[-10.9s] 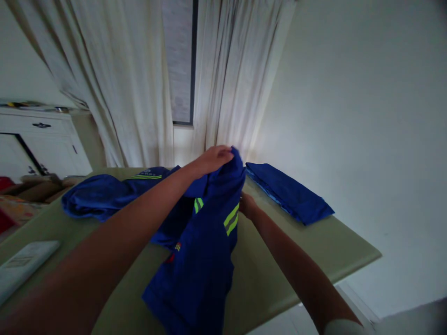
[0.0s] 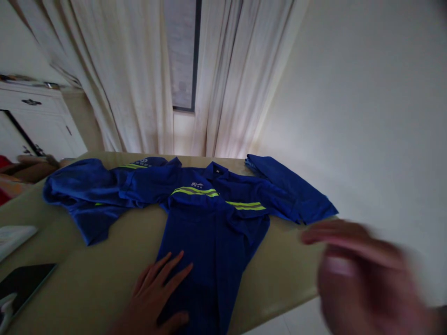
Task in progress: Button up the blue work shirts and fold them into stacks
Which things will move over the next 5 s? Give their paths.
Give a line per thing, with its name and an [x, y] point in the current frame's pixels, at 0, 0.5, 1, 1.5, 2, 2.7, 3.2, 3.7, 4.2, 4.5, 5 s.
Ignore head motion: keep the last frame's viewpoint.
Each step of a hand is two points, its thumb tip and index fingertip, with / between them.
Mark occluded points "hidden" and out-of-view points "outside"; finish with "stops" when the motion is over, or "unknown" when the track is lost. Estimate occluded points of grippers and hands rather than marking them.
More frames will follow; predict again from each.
blue work shirt with chest logo: [210, 228] [210, 229] [207, 226] [213, 222] [203, 227] [212, 212] [215, 241] [212, 229] [214, 226] [213, 226] [216, 228]
left hand: [181, 299]/[189, 267] [179, 319]/[200, 295] [167, 208]/[170, 207] [169, 239]/[170, 192] [158, 245]/[162, 225] [173, 184]/[173, 176] [159, 305]/[169, 285] [203, 206]/[205, 195] [211, 194]/[207, 198] [208, 195]/[210, 189] [212, 202]/[219, 197]

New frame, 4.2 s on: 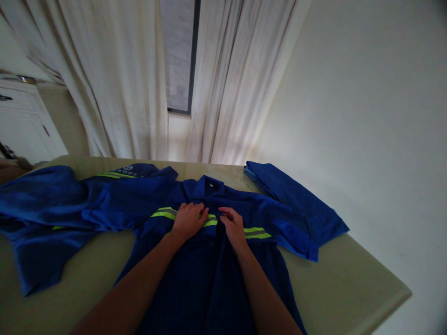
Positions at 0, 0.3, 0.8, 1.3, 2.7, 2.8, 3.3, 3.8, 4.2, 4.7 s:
blue work shirt with chest logo: [210, 253] [208, 253] [212, 257] [211, 259] stops
left hand: [207, 210]/[202, 215] [203, 212]/[206, 203] [208, 221]/[216, 214] [208, 222]/[216, 217] [209, 222]/[215, 220] [210, 222]/[214, 220] [211, 222]/[214, 219] [207, 219]/[216, 217] [206, 215]/[206, 214] [210, 217]/[213, 214]
right hand: [221, 217]/[218, 210] [223, 213]/[219, 208] [225, 213]/[222, 208] [220, 216]/[219, 216] [220, 220]/[219, 216] [221, 221]/[219, 216] [221, 219]/[219, 218] [219, 218]/[217, 216] [233, 210]/[230, 213] [225, 217]/[223, 212]

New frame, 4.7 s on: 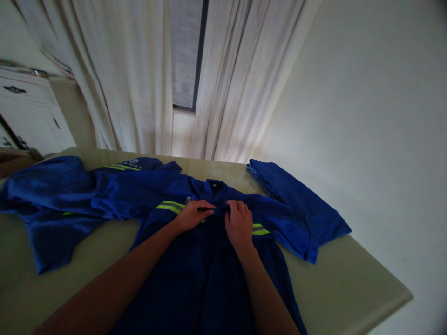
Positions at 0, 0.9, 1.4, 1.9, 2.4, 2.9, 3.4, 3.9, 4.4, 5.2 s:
left hand: [212, 210]/[215, 208] [215, 215]/[216, 207] [211, 213]/[211, 213] [212, 216]/[212, 216] [211, 217]/[213, 217] [212, 217]/[214, 217] [213, 216]/[215, 215] [210, 211]/[215, 209] [210, 213]/[220, 209] [211, 224]/[210, 209]
right hand: [227, 211]/[225, 206] [222, 207]/[219, 209] [217, 209]/[216, 210] [218, 213]/[217, 214] [219, 214]/[217, 215] [221, 215]/[217, 213] [221, 214]/[219, 213] [219, 213]/[216, 211] [227, 207]/[225, 207] [221, 185]/[221, 184]

